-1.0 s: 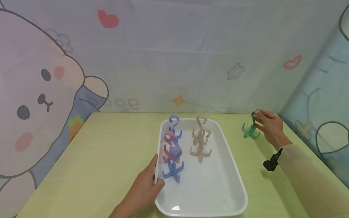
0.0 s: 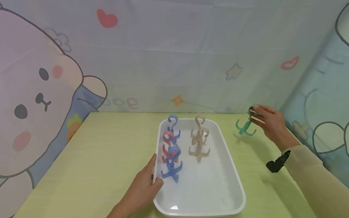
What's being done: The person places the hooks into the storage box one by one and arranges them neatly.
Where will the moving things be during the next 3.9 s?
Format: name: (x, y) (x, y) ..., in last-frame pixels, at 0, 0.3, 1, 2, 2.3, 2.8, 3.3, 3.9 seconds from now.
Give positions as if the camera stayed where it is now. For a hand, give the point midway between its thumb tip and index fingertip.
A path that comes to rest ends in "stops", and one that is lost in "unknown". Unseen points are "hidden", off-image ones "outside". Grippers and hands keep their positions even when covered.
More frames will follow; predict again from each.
green plastic four-prong hook: (247, 125) (245, 122) (240, 124) (226, 132) (220, 138) (215, 150) (210, 160) (206, 168)
right hand: (249, 107) (246, 104) (242, 105) (229, 111) (223, 116) (215, 127) (210, 138) (205, 147)

